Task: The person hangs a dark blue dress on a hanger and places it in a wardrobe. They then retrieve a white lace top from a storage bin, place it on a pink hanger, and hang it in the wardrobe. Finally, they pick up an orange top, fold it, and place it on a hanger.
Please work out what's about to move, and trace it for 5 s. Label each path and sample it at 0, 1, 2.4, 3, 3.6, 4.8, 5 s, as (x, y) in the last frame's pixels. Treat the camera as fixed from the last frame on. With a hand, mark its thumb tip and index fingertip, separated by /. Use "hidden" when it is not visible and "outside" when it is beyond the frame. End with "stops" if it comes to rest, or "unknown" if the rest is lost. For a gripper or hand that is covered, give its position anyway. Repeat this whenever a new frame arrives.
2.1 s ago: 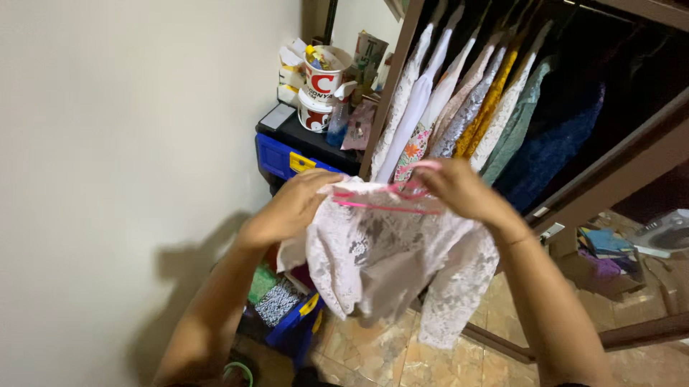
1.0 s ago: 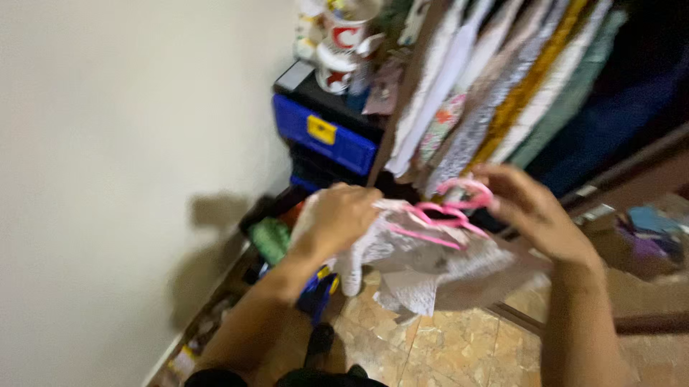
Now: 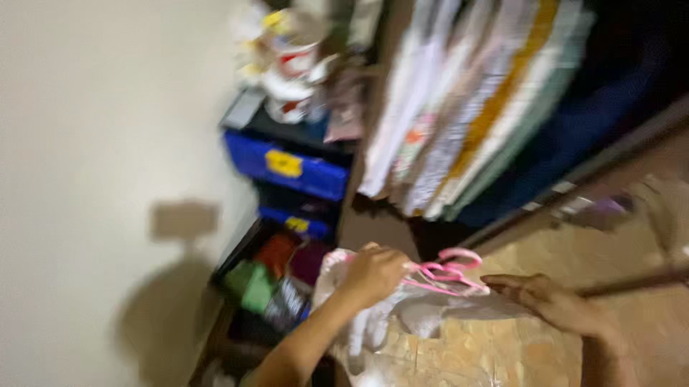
white lace top: (415, 314) (579, 258) (540, 162) (482, 96) (514, 76) hidden hidden
pink plastic hanger: (439, 275) (641, 196) (624, 29) outside outside stops
left hand: (411, 272)/(406, 271) (579, 65)/(578, 28) (492, 20)/(488, 16) (417, 131)/(413, 121) (409, 211)/(406, 199) (268, 271)/(279, 266) (272, 272)/(282, 269)
right hand: (509, 293)/(488, 282) (672, 310)/(684, 284) (636, 110)/(625, 108) (553, 24)/(559, 23) (507, 114)/(533, 95) (291, 233)/(295, 229) (290, 232)/(292, 225)

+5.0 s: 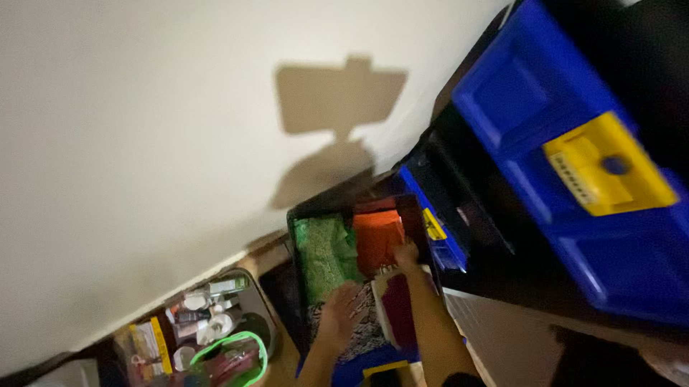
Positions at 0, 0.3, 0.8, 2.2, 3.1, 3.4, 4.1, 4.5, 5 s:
left hand: (340, 282)/(350, 282) (338, 291)/(352, 291) (355, 283)/(357, 279) unknown
right hand: (391, 239)/(399, 233) (383, 254)/(394, 247) (395, 254)/(412, 238) unknown

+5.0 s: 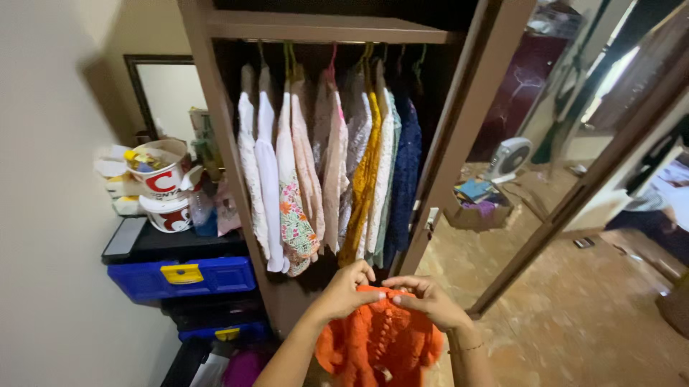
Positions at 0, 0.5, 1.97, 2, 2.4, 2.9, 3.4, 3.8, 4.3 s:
orange lace top: (381, 339) (375, 343) (397, 350) (396, 350) (402, 346) (401, 358) (397, 361) (394, 364) (393, 372)
left hand: (381, 295)/(372, 287) (388, 295)/(388, 293) (404, 297)/(406, 295) (404, 297)/(406, 295) (407, 315)/(404, 309) (407, 317)/(409, 315) (409, 316)/(409, 318) (406, 320)/(403, 319) (409, 317)/(408, 317)
right hand: (396, 297)/(386, 287) (393, 305)/(392, 310) (413, 296)/(412, 294) (413, 296)/(412, 294) (425, 305)/(414, 303) (414, 315)/(424, 321) (415, 319)/(433, 329) (407, 330)/(412, 331) (410, 322)/(413, 324)

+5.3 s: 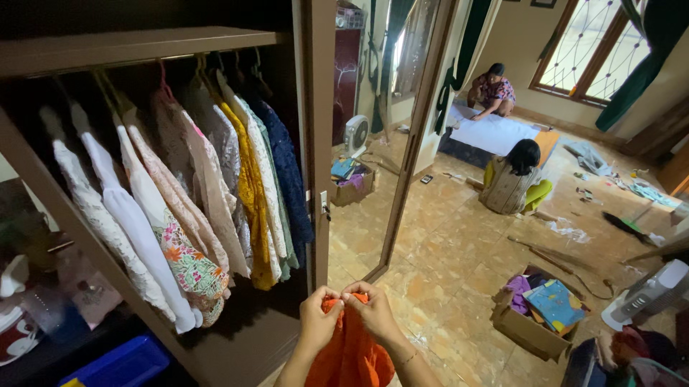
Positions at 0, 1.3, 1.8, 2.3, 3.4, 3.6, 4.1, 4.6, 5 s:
orange lace top: (349, 349) (335, 361) (342, 354) (374, 335) (406, 301) (406, 299) (401, 303) (395, 306) (392, 309)
left hand: (341, 303)/(336, 301) (327, 309)/(327, 312) (336, 284)/(337, 281) (368, 273)/(372, 271) (390, 257)/(389, 256) (396, 254)/(396, 253) (394, 263)/(395, 263) (390, 263)/(391, 263) (390, 260)/(390, 259)
right hand: (345, 295)/(344, 297) (336, 310)/(334, 314) (341, 286)/(346, 287) (374, 272)/(379, 277) (404, 250)/(399, 253) (404, 257)/(408, 261) (405, 257)/(402, 261) (398, 262)/(398, 264) (392, 263)/(398, 265)

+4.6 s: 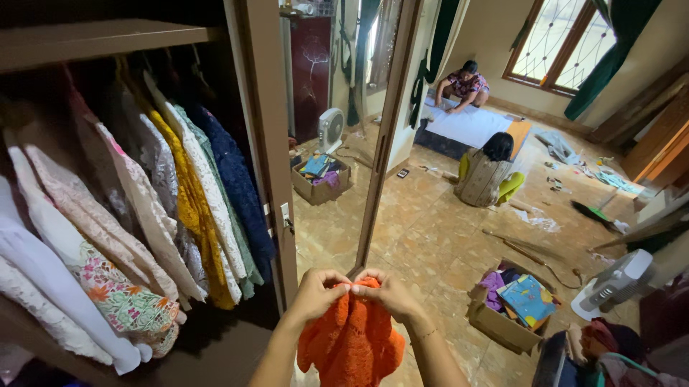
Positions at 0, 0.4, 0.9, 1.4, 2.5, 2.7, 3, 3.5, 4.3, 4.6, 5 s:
orange lace top: (350, 340) (345, 346) (350, 346) (344, 345) (333, 355) (337, 355) (345, 353) (348, 355) stops
left hand: (347, 288)/(348, 287) (345, 286)/(345, 285) (347, 281)/(349, 278) (341, 288)/(341, 282) (335, 298)/(331, 302) (339, 305)/(339, 305) (340, 301)/(342, 301) (344, 301)/(344, 300) (341, 295)/(341, 292) (339, 303)/(341, 303) (342, 296)/(344, 295)
right hand: (353, 289)/(355, 290) (347, 291)/(354, 293) (352, 283)/(358, 284) (345, 285)/(346, 281) (344, 301)/(349, 299) (347, 298)/(357, 296) (346, 302)/(346, 300) (351, 303)/(353, 301) (344, 296)/(347, 296) (342, 302)/(345, 304) (348, 299)/(348, 300)

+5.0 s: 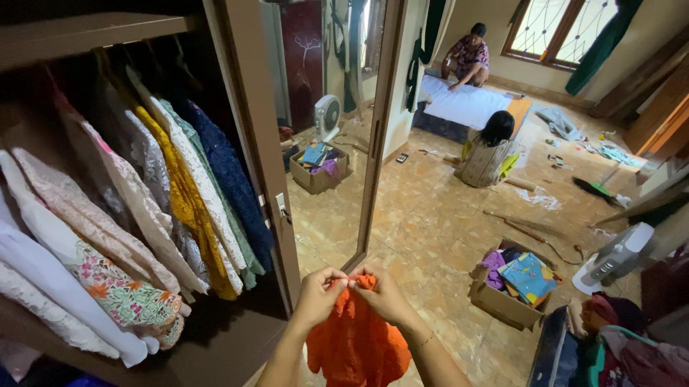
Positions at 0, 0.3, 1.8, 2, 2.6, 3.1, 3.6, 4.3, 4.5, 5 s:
left hand: (346, 280)/(348, 279) (342, 278)/(342, 276) (346, 287)/(347, 277) (348, 288)/(348, 279) (349, 284)/(347, 279) (344, 292)/(344, 285) (341, 283)/(341, 281) (344, 296)/(344, 292) (341, 290)/(343, 294) (347, 300)/(345, 299)
right hand: (351, 283)/(352, 284) (348, 280)/(349, 280) (348, 281)/(350, 279) (351, 281)/(353, 278) (354, 278)/(351, 278) (353, 286)/(353, 288) (347, 280)/(344, 281) (354, 278)/(350, 275) (349, 298)/(359, 291) (356, 298)/(349, 297)

